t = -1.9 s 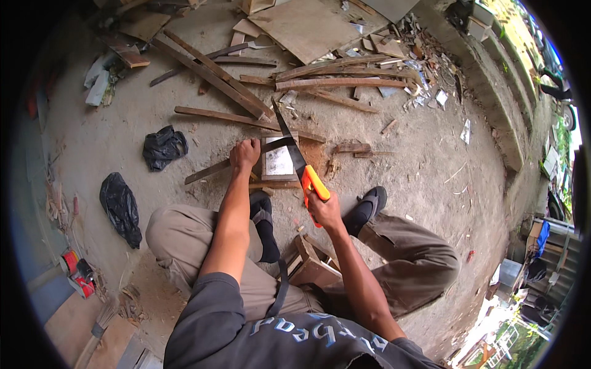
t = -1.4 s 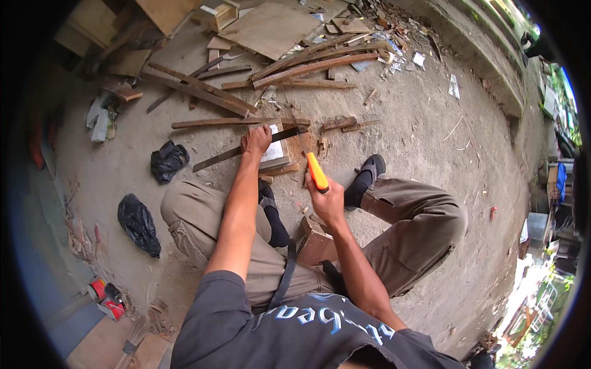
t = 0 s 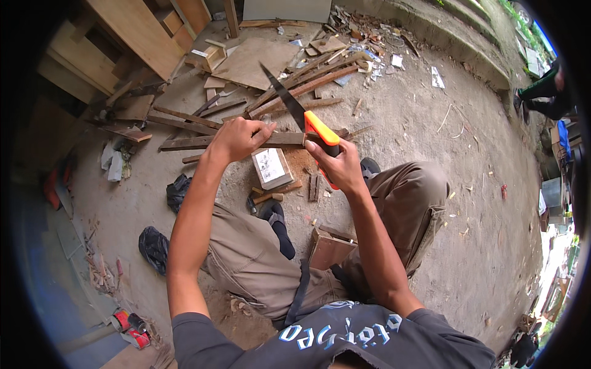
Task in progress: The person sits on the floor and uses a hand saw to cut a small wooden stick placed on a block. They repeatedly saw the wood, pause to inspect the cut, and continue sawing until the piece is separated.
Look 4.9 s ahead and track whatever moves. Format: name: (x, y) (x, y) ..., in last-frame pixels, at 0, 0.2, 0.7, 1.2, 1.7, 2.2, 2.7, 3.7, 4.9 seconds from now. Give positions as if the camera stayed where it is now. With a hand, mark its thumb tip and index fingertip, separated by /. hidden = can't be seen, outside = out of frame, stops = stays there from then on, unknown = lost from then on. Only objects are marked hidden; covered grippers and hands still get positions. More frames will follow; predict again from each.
hand saw with orange handle: (303, 117) (321, 120) (314, 118) (334, 128) (333, 142) (337, 144) (308, 163) (304, 178) (307, 189)
dark wooden stick: (242, 140) (239, 146) (244, 150) (248, 158) (268, 175) (258, 175) (256, 179) (253, 184) (250, 180)
left hand: (274, 127)/(264, 134) (278, 146)/(266, 141) (275, 157)/(263, 146) (280, 156)/(285, 141) (291, 166)/(290, 154) (284, 168)/(282, 159) (284, 164)/(275, 160) (279, 160)/(267, 149) (279, 156)/(270, 149)
right hand: (309, 146)/(310, 138) (317, 135)/(315, 142) (326, 129)/(315, 136) (324, 139)/(329, 148) (327, 156)/(334, 166) (332, 159)/(337, 170) (306, 186)/(313, 190) (299, 197)/(307, 204) (304, 202)/(311, 214)

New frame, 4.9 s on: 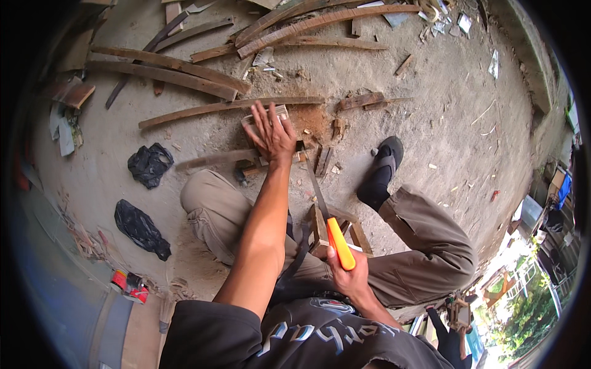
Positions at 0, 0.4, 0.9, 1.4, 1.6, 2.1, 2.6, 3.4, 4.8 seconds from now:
hand saw with orange handle: (330, 220) (328, 217) (323, 213) (322, 202) (321, 202) (320, 195) (324, 199) (335, 193) (332, 215)
dark wooden stick: (240, 155) (246, 159) (249, 155) (250, 156) (250, 156) (295, 125) (302, 141) (305, 134) (302, 135)
left hand: (282, 119)/(269, 104) (274, 116)/(254, 107) (277, 112)/(264, 102) (277, 115)/(266, 105) (278, 114)/(267, 104) (277, 99)/(267, 93) (287, 113)/(279, 101) (286, 108)/(281, 101) (284, 108)/(278, 99)
right hand: (328, 250)/(332, 260) (325, 245)/(328, 255) (317, 241)/(323, 249) (318, 232)/(323, 241) (317, 232)/(321, 239) (315, 218)/(318, 216) (315, 230)/(322, 236) (331, 226)/(335, 231) (328, 242)/(329, 241)

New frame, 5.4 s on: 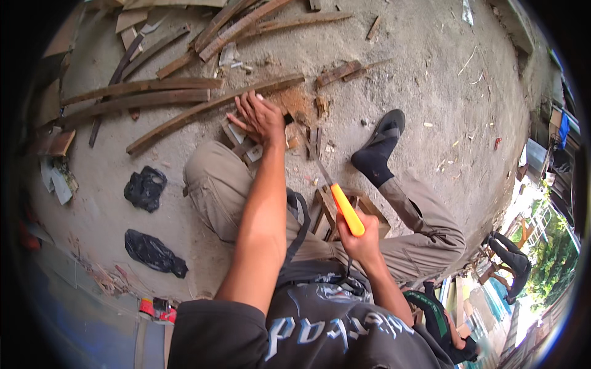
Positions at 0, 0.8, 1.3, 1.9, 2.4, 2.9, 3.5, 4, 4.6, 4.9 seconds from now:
hand saw with orange handle: (333, 186) (341, 203) (355, 217) (329, 181) (343, 213) (322, 187) (322, 185) (322, 178) (326, 178) (328, 187)
left hand: (260, 97)/(253, 90) (262, 99)/(253, 91) (261, 99)/(254, 91) (264, 99)/(253, 91) (260, 97)/(249, 89) (258, 98)/(249, 89) (267, 107)/(251, 91) (261, 99)/(245, 88) stops
right hand: (338, 221)/(338, 218) (345, 239)/(345, 235) (358, 252)/(360, 250) (338, 226)/(341, 224) (342, 241)/(344, 237) (328, 227)/(331, 224) (326, 220)/(326, 216) (325, 212)/(326, 208) (331, 219)/(333, 216) (331, 228)/(332, 225)

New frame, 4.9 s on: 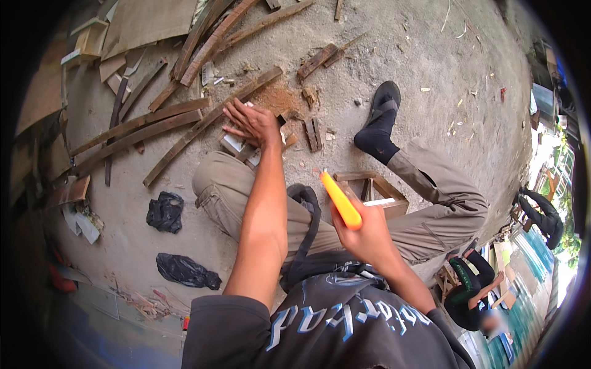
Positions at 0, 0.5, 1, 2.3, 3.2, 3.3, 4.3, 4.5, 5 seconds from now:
hand saw with orange handle: (325, 175) (320, 162) (333, 157) (330, 165) (340, 175) (336, 182) (320, 174) (322, 182) (322, 176)
left hand: (252, 104)/(235, 97) (252, 105)/(238, 98) (252, 105)/(238, 98) (253, 105)/(242, 98) (257, 107)/(239, 100) (261, 108)/(241, 101) (263, 107)/(245, 99) stops
right hand: (335, 216)/(337, 213) (330, 210)/(328, 204) (332, 217)/(331, 205) (338, 218)/(336, 211) (337, 217)/(339, 215) (339, 215)/(340, 214) (332, 208)/(335, 208) (335, 214)/(338, 216) (331, 204)/(336, 207)

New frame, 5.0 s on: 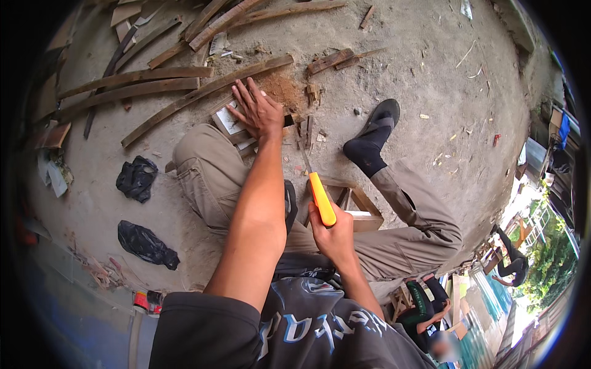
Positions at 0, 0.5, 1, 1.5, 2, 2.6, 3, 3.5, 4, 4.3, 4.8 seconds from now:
hand saw with orange handle: (312, 174) (314, 155) (344, 129) (339, 81) stops
dark wooden stick: (238, 137) (238, 138) (233, 138) (232, 140) (229, 143) (155, 160) (222, 292) (237, 277) (255, 134) (280, 125) (304, 124)
left hand: (262, 92)/(248, 77) (262, 92)/(247, 78) (261, 90)/(243, 79) (261, 95)/(243, 83) (254, 95)/(244, 81) (218, 109)/(224, 84) unknown
right hand: (311, 205)/(316, 209) (315, 193)/(318, 195) (336, 172)/(343, 173) (296, 120)/(299, 116) (283, 111)/(279, 113) (261, 121)/(256, 129) outside/(247, 348) (279, 260)/(270, 205) (288, 162)/(311, 124) (351, 153)/(373, 115) (380, 121)/(401, 92)

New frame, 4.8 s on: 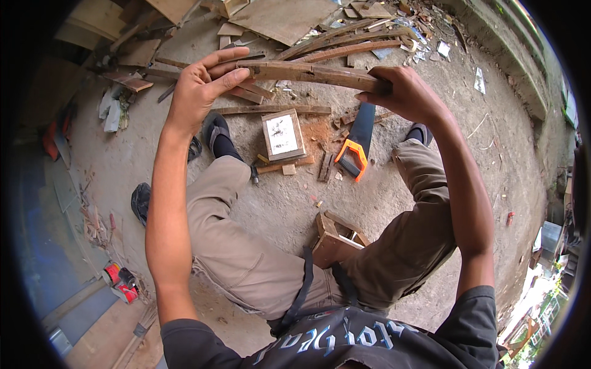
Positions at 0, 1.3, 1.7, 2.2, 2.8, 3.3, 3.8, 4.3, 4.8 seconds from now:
dark wooden stick: (316, 74) (308, 61) (308, 60) (305, 68) (290, 65) (303, 87) (318, 76) (273, 111) (254, 127)
left hand: (244, 69)/(248, 54) (233, 48)/(247, 36) (234, 46)/(248, 47) (236, 46)/(248, 54) (202, 43)/(209, 49) (203, 73)/(204, 79) (215, 84)/(207, 82) (269, 120)/(281, 99) (284, 131)/(278, 114)
right hand: (361, 96)/(378, 88) (359, 91)/(366, 80) (354, 88)/(367, 81) (344, 92)/(372, 93) (355, 104)/(366, 91) (367, 115)/(384, 110) (353, 97)/(369, 112) (315, 86)/(309, 123) (340, 111)/(349, 113)

